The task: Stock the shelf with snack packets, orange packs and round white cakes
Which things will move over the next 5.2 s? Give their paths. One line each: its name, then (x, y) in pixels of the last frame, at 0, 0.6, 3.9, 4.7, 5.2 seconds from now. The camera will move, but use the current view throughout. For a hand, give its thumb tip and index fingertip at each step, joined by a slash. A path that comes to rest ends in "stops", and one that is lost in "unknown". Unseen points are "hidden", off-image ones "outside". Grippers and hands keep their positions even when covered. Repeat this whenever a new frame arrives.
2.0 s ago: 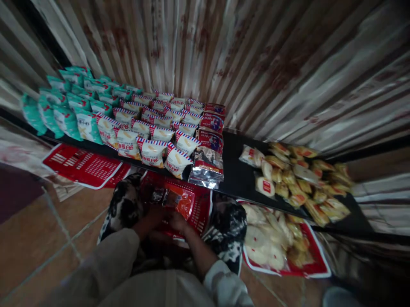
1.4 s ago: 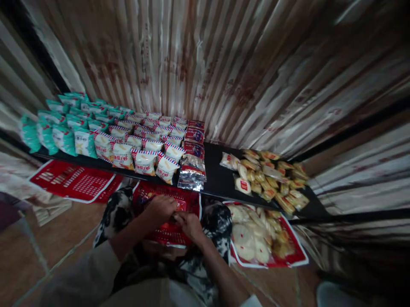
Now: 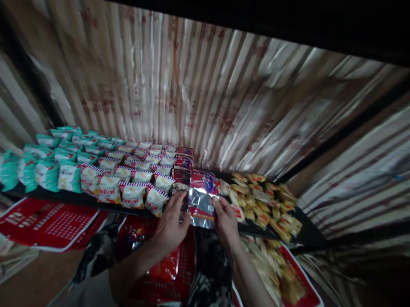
red and silver snack packet: (202, 198) (186, 168) (184, 165) stops
red and silver snack packet: hidden hidden (150, 249) (164, 240) (190, 223)
left hand: (187, 212)/(187, 194) (193, 200)/(193, 187) unknown
right hand: (213, 198)/(211, 200) (195, 163)/(193, 162) (155, 245)/(151, 247) (180, 248)/(178, 256) (203, 225)/(199, 221)

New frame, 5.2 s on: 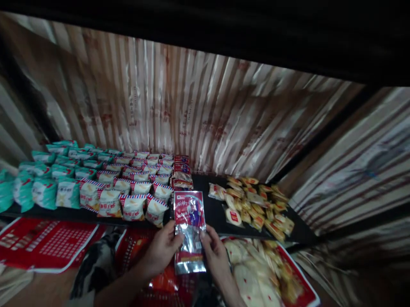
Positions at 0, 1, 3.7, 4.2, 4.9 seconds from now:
red and silver snack packet: (190, 231) (184, 187) stops
red and silver snack packet: hidden hidden hidden (158, 260) (176, 246)
left hand: (185, 234)/(186, 226) (187, 222)/(193, 208) unknown
right hand: (202, 233)/(198, 228) (194, 195)/(194, 190) unknown

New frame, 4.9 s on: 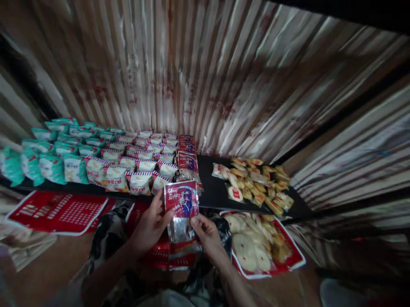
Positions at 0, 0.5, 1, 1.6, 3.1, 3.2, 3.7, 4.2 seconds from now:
red and silver snack packet: (183, 217) (207, 212) (213, 171) (190, 154) (187, 147) stops
left hand: (172, 210)/(167, 190) (199, 206)/(200, 200) (200, 197)/(198, 185) (192, 194)/(195, 184) stops
right hand: (192, 220)/(189, 229) (218, 224)/(214, 218) (221, 176)/(220, 176) (196, 157)/(193, 155) (181, 155)/(180, 154) (182, 156)/(180, 151) (180, 156)/(178, 151) (178, 154)/(177, 149)

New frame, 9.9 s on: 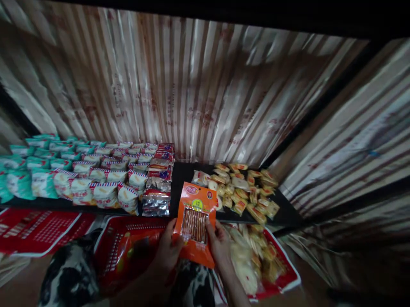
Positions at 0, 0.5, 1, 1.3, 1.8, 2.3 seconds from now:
orange snack stick pack: (195, 223) (196, 192) (186, 179) (196, 177) (188, 169) (185, 168)
right hand: (207, 222)/(203, 222) (206, 188)/(202, 189) (193, 176)/(191, 175) (204, 174)/(202, 174) (195, 166)/(194, 168) (192, 166)/(193, 168)

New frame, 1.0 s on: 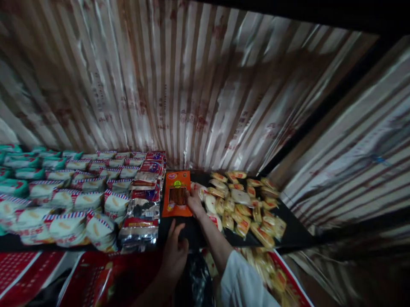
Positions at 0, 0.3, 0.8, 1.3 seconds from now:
orange snack stick pack: (177, 194) (189, 190) (180, 180) (177, 179)
left hand: (183, 240)/(185, 225) (189, 230)/(189, 217) (188, 209)/(186, 199) unknown
right hand: (186, 189)/(184, 188) (199, 187)/(197, 185) (189, 177)/(187, 179) (185, 176)/(186, 178)

